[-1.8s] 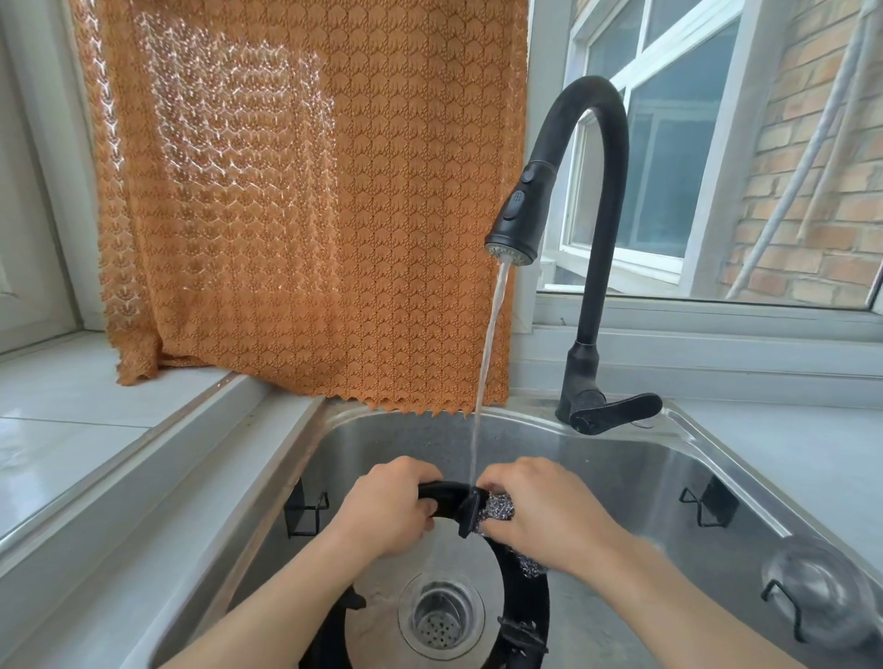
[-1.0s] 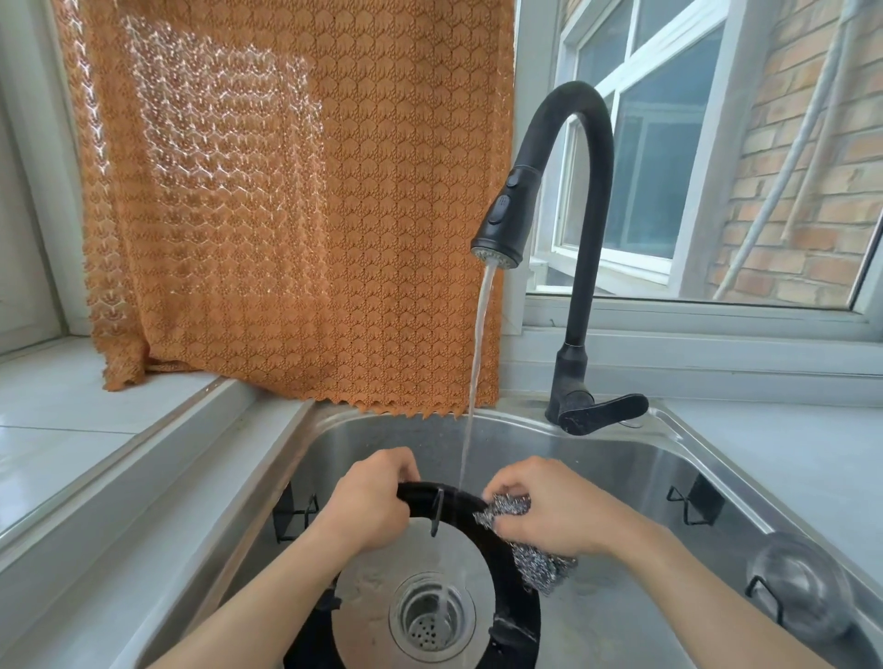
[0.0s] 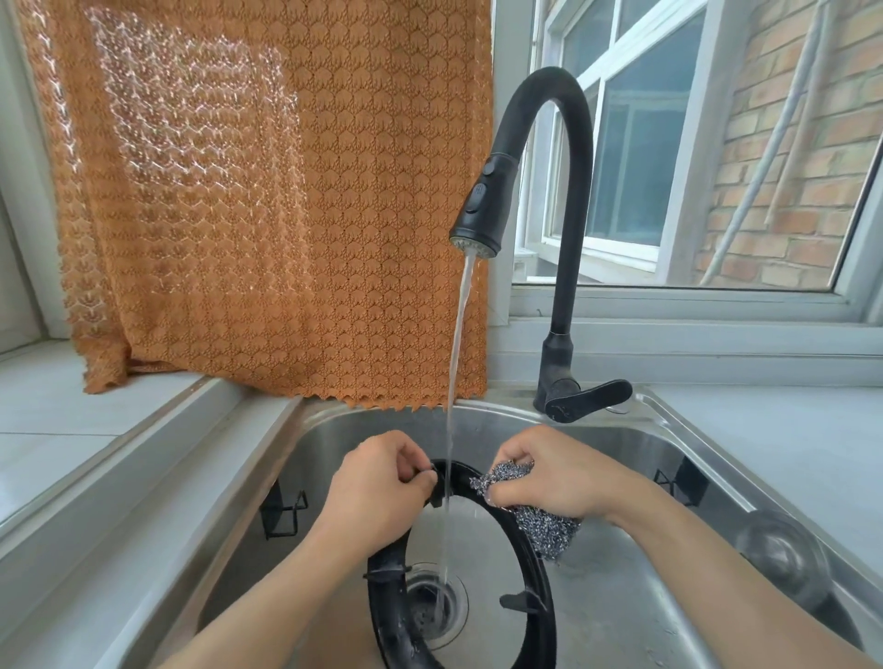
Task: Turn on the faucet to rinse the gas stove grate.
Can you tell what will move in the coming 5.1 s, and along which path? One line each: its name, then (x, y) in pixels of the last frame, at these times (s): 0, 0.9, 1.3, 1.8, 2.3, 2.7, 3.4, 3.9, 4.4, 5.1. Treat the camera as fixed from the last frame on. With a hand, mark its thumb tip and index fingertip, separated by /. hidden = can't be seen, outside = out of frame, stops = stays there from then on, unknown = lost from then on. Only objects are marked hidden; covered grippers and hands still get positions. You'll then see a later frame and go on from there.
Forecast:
black ring-shaped stove grate: (459, 572) (453, 536) (451, 534) (451, 536) (437, 540) (446, 539) (439, 545) (450, 541) (438, 542) (418, 544)
steel wool scrubber: (531, 513) (522, 467) (500, 459) (500, 444) (443, 492) (498, 446) (440, 496) (505, 445) (504, 448) (493, 439)
left hand: (432, 467)/(429, 469) (454, 566)/(482, 527) (440, 555)/(480, 503) (438, 564)/(480, 515) (423, 554)/(460, 510) (423, 560)/(470, 513) (423, 554)/(461, 510) (412, 577)/(465, 504) (376, 584)/(428, 549) (438, 504)/(422, 490)
right hand: (484, 494)/(492, 494) (508, 422)/(505, 435) (494, 444)/(488, 447) (483, 445)/(485, 435) (440, 504)/(416, 473) (484, 445)/(486, 442) (428, 509)/(409, 475) (487, 446)/(492, 424) (488, 450)/(486, 437) (477, 439)/(473, 424)

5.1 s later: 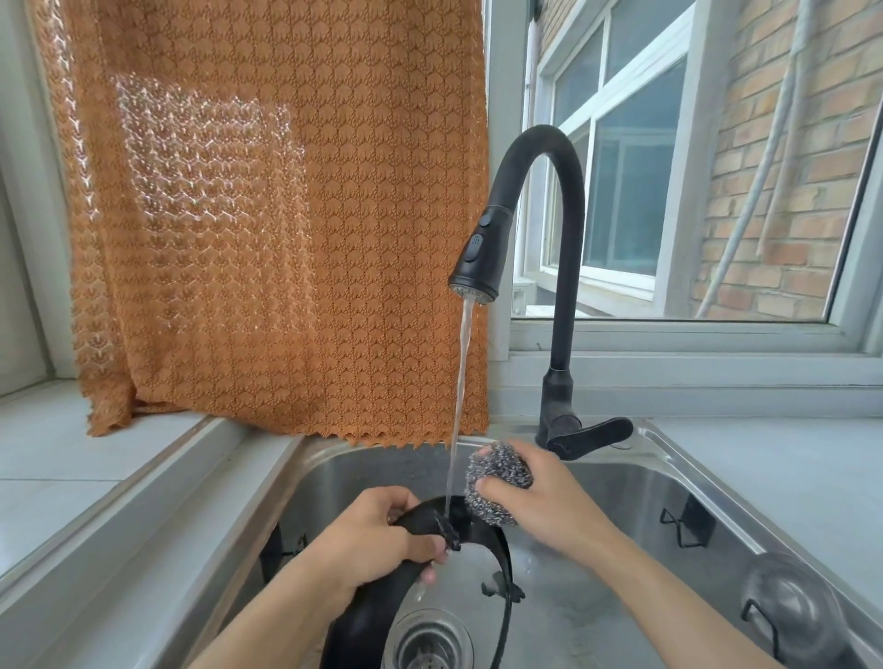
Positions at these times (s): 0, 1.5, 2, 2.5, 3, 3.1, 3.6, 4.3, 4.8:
black ring-shaped stove grate: (421, 593) (419, 596) (417, 596) (423, 596) (423, 597) (425, 602) (422, 600) (447, 609) (440, 593)
steel wool scrubber: (495, 481) (522, 535) (466, 497) (490, 498) (485, 492) (463, 500) (474, 538) (451, 502) (456, 535)
left hand: (441, 549)/(425, 535) (416, 560)/(418, 524) (421, 555)/(419, 526) (418, 557)/(420, 526) (430, 546)/(425, 528) (433, 543)/(427, 529) (425, 545)/(424, 533) (447, 546)/(472, 537) (436, 550)/(450, 536)
right hand: (479, 481)/(475, 466) (507, 521)/(529, 515) (452, 502)/(450, 476) (487, 495)/(494, 477) (462, 494)/(477, 465) (448, 506)/(446, 479) (478, 537)/(457, 530) (449, 504)/(445, 495) (465, 540)/(467, 541)

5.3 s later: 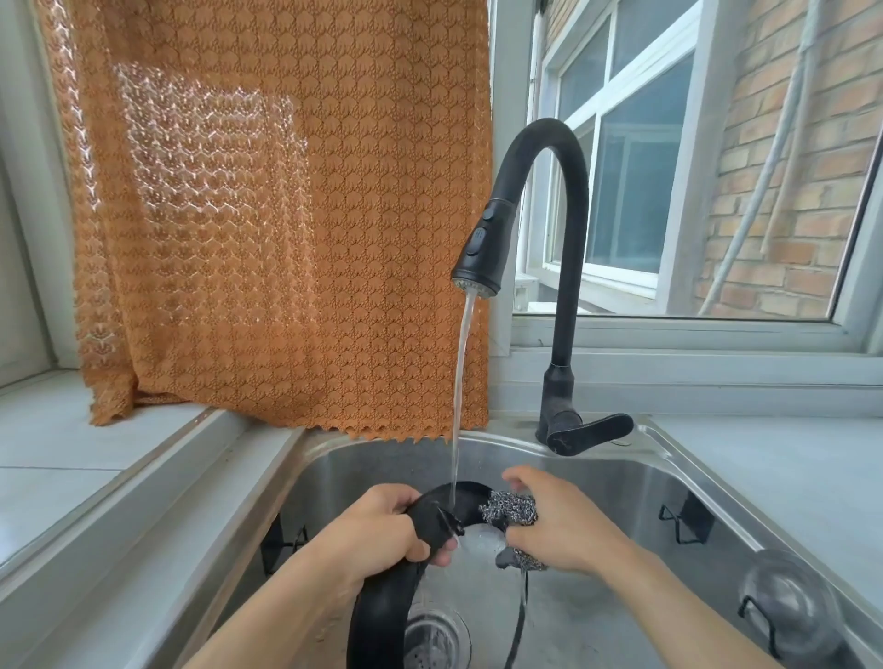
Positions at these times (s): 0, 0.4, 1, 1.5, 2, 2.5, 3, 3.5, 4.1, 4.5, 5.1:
black ring-shaped stove grate: (437, 586) (442, 590) (451, 583) (434, 583) (430, 580) (424, 580) (429, 586) (424, 577) (423, 577) (420, 585) (421, 577)
steel wool scrubber: (510, 516) (528, 509) (491, 491) (543, 516) (531, 529) (505, 501) (470, 486) (454, 505) (492, 488) (477, 488) (496, 520)
left hand: (405, 560)/(432, 534) (396, 563)/(422, 539) (448, 557)/(454, 511) (423, 558)/(426, 539) (413, 559)/(406, 537) (432, 564)/(428, 553) (440, 519)/(460, 529) (434, 522)/(448, 522) (417, 525)/(420, 502) (429, 505)/(446, 523) (424, 516)/(442, 525)
right hand: (510, 531)/(501, 473) (522, 511)/(514, 507) (470, 489)/(475, 450) (532, 523)/(527, 477) (504, 526)/(511, 524) (480, 490)/(490, 461) (457, 490)/(464, 466) (459, 519)/(463, 482) (467, 483)/(471, 479) (459, 500)/(464, 479) (474, 501)/(476, 497)

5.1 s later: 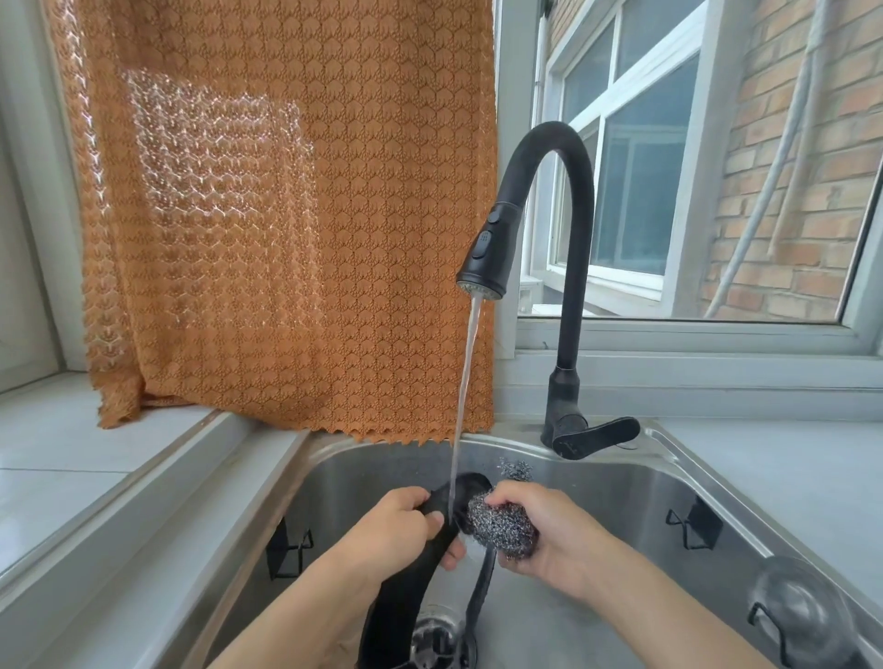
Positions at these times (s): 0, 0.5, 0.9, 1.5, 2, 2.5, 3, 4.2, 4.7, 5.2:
black ring-shaped stove grate: (426, 582) (443, 575) (443, 577) (442, 586) (451, 589) (462, 591) (467, 592) (426, 611) (408, 597) (418, 608)
steel wool scrubber: (501, 524) (484, 527) (471, 549) (463, 598) (485, 500) (474, 489) (468, 519) (568, 519) (557, 512) (645, 483)
left hand: (429, 520)/(447, 529) (415, 537)/(422, 558) (423, 471)/(436, 520) (433, 529)/(443, 530) (435, 546)/(442, 536) (454, 549)/(450, 529) (445, 558)/(457, 548) (368, 533)/(393, 540) (362, 521)/(383, 528) (372, 521)/(389, 513)
right hand: (479, 505)/(481, 502) (458, 524)/(463, 514) (432, 577)/(459, 510) (442, 639)/(441, 590) (463, 504)/(483, 483) (471, 506)/(471, 490) (484, 530)/(479, 506) (546, 529)/(546, 516) (531, 513)/(535, 502) (634, 484)/(645, 480)

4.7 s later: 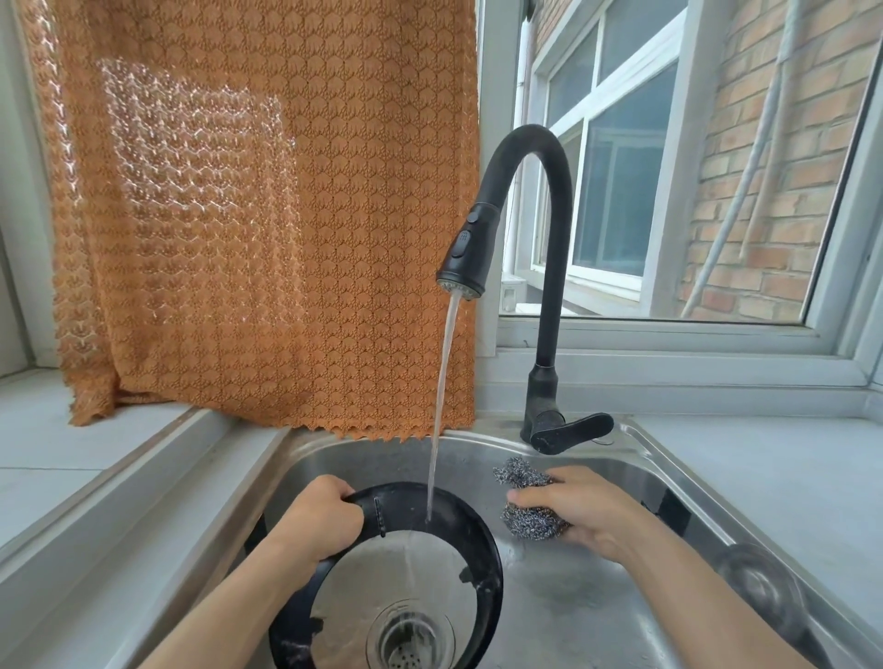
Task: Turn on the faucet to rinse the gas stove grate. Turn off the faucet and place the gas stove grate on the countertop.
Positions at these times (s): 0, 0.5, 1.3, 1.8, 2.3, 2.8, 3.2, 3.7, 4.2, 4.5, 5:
black ring-shaped stove grate: (388, 590) (397, 601) (396, 599) (405, 601) (429, 604) (435, 599) (449, 596) (447, 595) (438, 591) (439, 583) (440, 583)
steel wool scrubber: (530, 503) (613, 475) (645, 509) (645, 506) (662, 493) stops
left hand: (342, 517)/(363, 524) (352, 516)/(370, 509) (355, 517)/(375, 523) (362, 521)/(387, 524) (382, 526)/(414, 520) (383, 528)/(422, 510) (380, 533)/(435, 509) (374, 522)/(428, 515) (381, 520)/(431, 518) (375, 517)/(425, 510) (385, 507)/(421, 480)
right hand: (509, 507)/(513, 496) (608, 478)/(619, 474) (651, 481)/(687, 483) (652, 476)/(690, 489) (651, 439)/(670, 438) (560, 441)/(551, 434) (560, 440)/(560, 427) (582, 433)/(572, 419) (566, 439)/(569, 415) (478, 535)/(492, 569) (451, 579)/(493, 573)

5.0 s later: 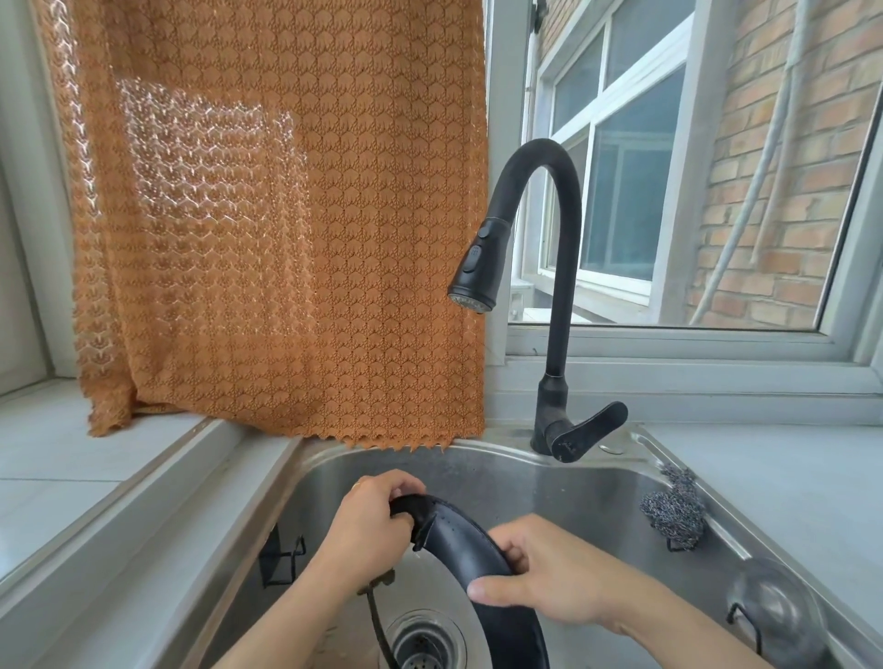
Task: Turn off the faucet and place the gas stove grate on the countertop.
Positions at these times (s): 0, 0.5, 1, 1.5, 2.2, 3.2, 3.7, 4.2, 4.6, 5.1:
black ring-shaped stove grate: (453, 596) (459, 571) (428, 555) (428, 502) (435, 475) (439, 473) (439, 477) (439, 487) (472, 472) (688, 482)
left hand: (397, 518)/(432, 491) (437, 484)/(410, 519) (354, 544)/(381, 489) (334, 519)/(366, 444) (347, 488)/(359, 444) (353, 484)/(368, 446) (348, 489)/(367, 451) (352, 500)/(363, 451) (395, 484)/(391, 429) (549, 485)/(566, 446)
right hand: (464, 593)/(506, 587) (449, 575)/(487, 576) (493, 532)/(509, 514) (518, 511)/(512, 505) (527, 497)/(522, 482) (529, 498)/(528, 479) (528, 499)/(525, 475) (530, 495)/(524, 473) (578, 477)/(571, 456) (861, 510)/(828, 513)

